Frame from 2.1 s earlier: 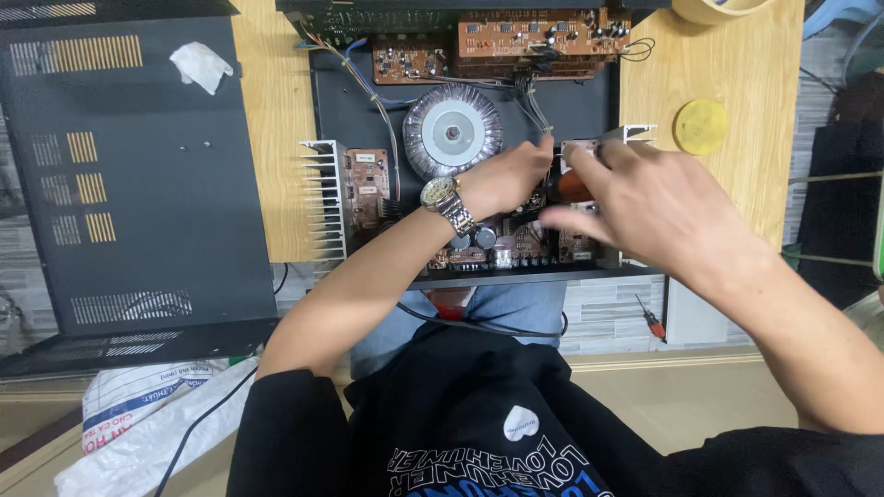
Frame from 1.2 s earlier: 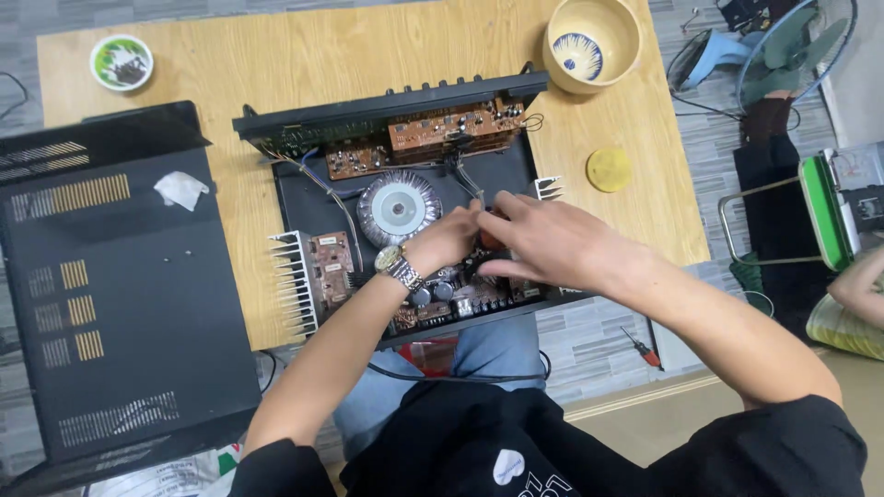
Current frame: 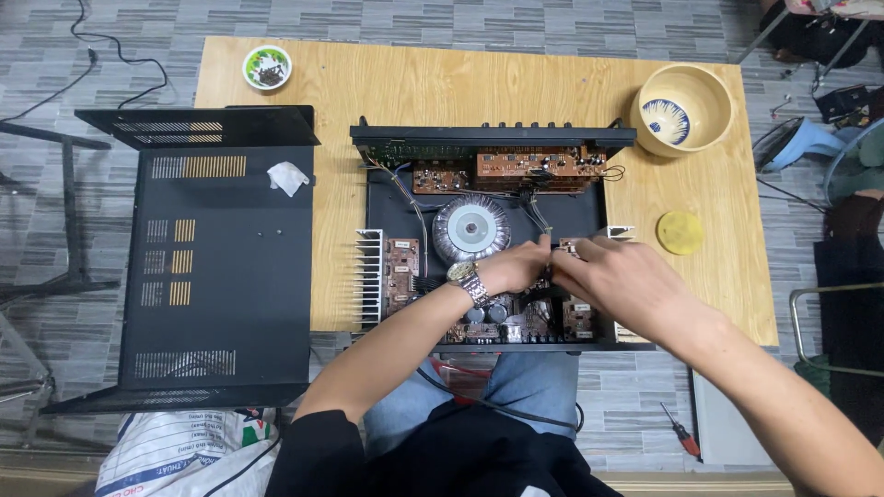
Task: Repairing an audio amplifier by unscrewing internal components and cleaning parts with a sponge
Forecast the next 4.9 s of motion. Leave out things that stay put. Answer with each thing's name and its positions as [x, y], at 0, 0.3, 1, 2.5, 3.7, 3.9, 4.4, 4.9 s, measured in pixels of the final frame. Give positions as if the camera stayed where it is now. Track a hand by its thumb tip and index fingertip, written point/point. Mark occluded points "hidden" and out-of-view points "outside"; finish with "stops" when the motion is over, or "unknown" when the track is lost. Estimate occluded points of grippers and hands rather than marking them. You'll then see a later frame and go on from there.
left hand: [532, 270]/[542, 258] [532, 277]/[543, 254] [533, 273]/[543, 275] [541, 272]/[542, 244] [532, 270]/[542, 240] [537, 277]/[547, 250] [552, 275]/[549, 265] [535, 289]/[544, 259]
right hand: [558, 276]/[566, 266] [541, 287]/[567, 264] [550, 272]/[553, 259] [546, 295]/[565, 264] [560, 283]/[557, 267] [558, 299]/[556, 267] [549, 291]/[552, 254] [560, 293]/[563, 262]

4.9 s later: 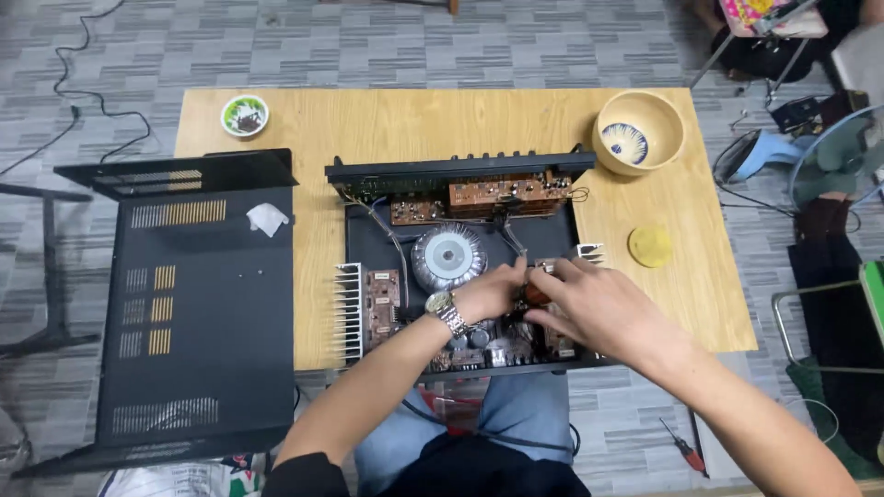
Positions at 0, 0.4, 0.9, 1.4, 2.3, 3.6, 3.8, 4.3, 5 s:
large screwdriver with red and black handle: [535, 294] [537, 290] [525, 293] [528, 292] [529, 295] [532, 278] [523, 283] [532, 282] [578, 279]
left hand: [514, 311]/[521, 281] [529, 301]/[521, 277] [524, 307]/[518, 290] [526, 303]/[519, 293] [532, 304]/[523, 301] [509, 288]/[526, 264] [504, 286]/[524, 266] [501, 288]/[523, 271] [508, 307]/[520, 285]
right hand: [534, 312]/[536, 282] [553, 306]/[529, 295] [540, 302]/[527, 286] [531, 301]/[522, 275] [538, 305]/[527, 284] [526, 287]/[557, 273] [551, 303]/[528, 279] [535, 297]/[544, 280] [596, 297]/[601, 268]

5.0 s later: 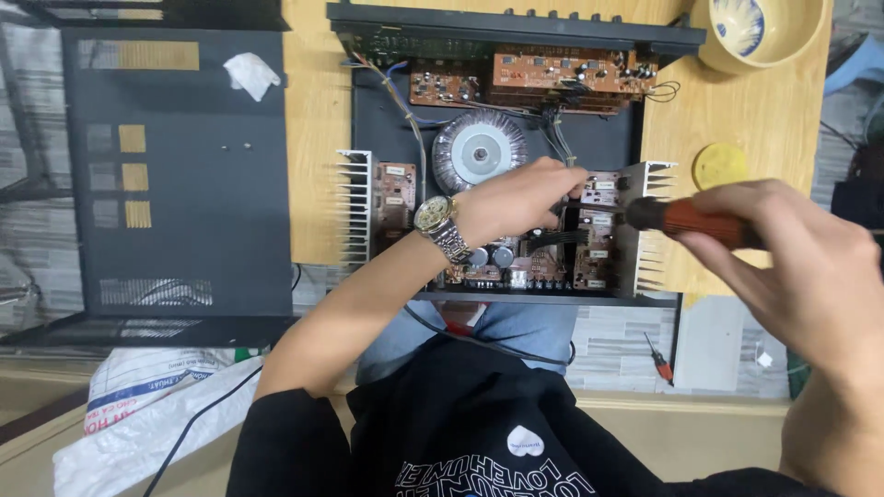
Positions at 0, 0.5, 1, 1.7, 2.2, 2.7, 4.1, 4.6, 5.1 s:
large screwdriver with red and black handle: [663, 214] [698, 261] [762, 271] [757, 265] [745, 264] [734, 250] [707, 243] [700, 234] [697, 229]
left hand: [547, 226]/[568, 202] [464, 245]/[462, 247] [213, 189]/[211, 175] [233, 203]/[234, 197] [175, 266]/[202, 295] [367, 219]/[355, 214] [369, 212]/[352, 199] [364, 219]/[354, 205] [372, 220]/[358, 203]
right hand: [682, 239]/[703, 205] [793, 312]/[747, 246] [832, 285]/[805, 273] [785, 273]/[776, 256] [769, 273]/[748, 254] [766, 254]/[743, 237] [755, 249]/[739, 233] [749, 242]/[731, 228] [747, 239]/[731, 227]

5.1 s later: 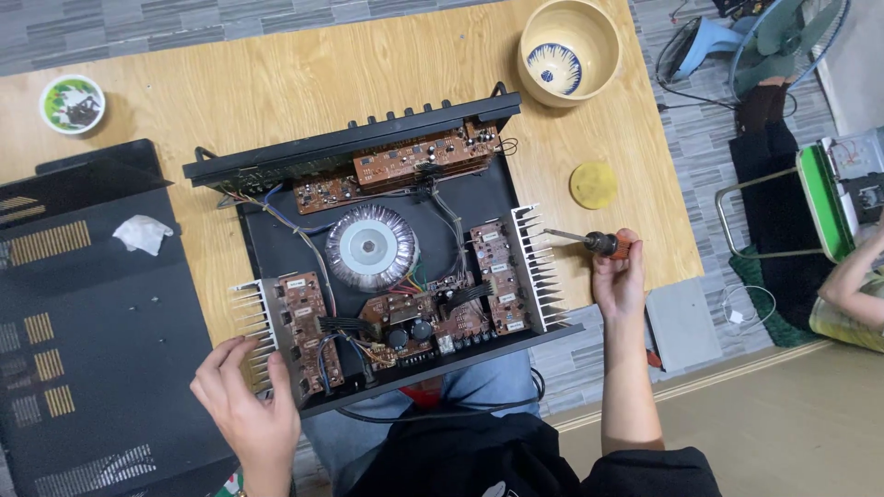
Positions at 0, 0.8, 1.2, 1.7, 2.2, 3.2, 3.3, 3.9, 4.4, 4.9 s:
large screwdriver with red and black handle: [599, 243] [579, 236] [562, 233] stops
left hand: [273, 355]/[255, 343] [272, 358]/[256, 345] [273, 358]/[257, 344] [275, 356]/[260, 344] [273, 357]/[260, 344] [379, 334]/[366, 316] [375, 334]/[370, 312] [380, 319]/[367, 318] stops
right hand: [639, 242]/[624, 234] [585, 259]/[606, 260] [560, 256]/[580, 255] [562, 255]/[581, 251] [565, 256]/[583, 246] [440, 318]/[440, 276] [444, 333]/[443, 280] [425, 301]/[447, 282] [429, 289]/[453, 290] [430, 290]/[452, 291]

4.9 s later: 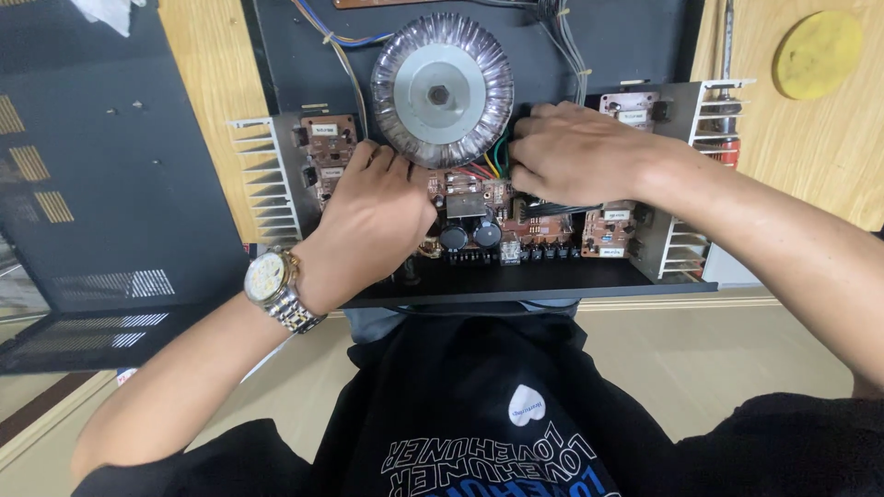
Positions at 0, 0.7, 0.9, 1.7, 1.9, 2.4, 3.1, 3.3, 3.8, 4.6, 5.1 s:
left hand: [423, 202]/[413, 185] [426, 199]/[411, 188] [425, 195]/[413, 196] [352, 402]/[380, 388] [335, 390]/[371, 370] [448, 248]/[433, 218] [416, 336]/[427, 314] [397, 356]/[410, 335] [353, 360]/[363, 347] [362, 364]/[368, 349] [354, 361]/[357, 347]
right hand: [507, 176]/[533, 179] [504, 175]/[531, 180] [503, 181]/[544, 190] [596, 416]/[572, 398] [548, 304]/[526, 283] [538, 278]/[524, 242] [530, 283]/[517, 250] [501, 300]/[481, 273] [490, 288]/[476, 255] [502, 285]/[484, 258] [619, 330]/[600, 309]

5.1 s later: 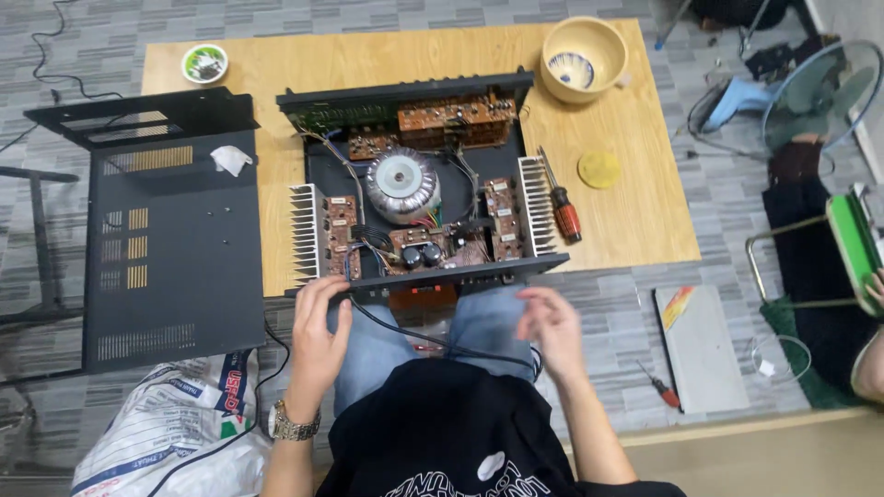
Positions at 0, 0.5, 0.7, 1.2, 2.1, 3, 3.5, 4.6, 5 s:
left hand: [345, 301]/[349, 288] [363, 303]/[351, 281] [366, 300]/[350, 278] [361, 296]/[349, 277] [347, 222]/[343, 212] [346, 222]/[343, 213] [347, 223]/[342, 215] [345, 218]/[342, 211] [344, 216]/[341, 211]
right hand: [531, 299]/[518, 294] [544, 258]/[545, 240] [541, 256]/[546, 242] [550, 252]/[553, 246] [446, 205]/[456, 208] [456, 226]/[464, 227] [457, 228]/[469, 228] [457, 213]/[467, 207] [467, 223]/[480, 224]

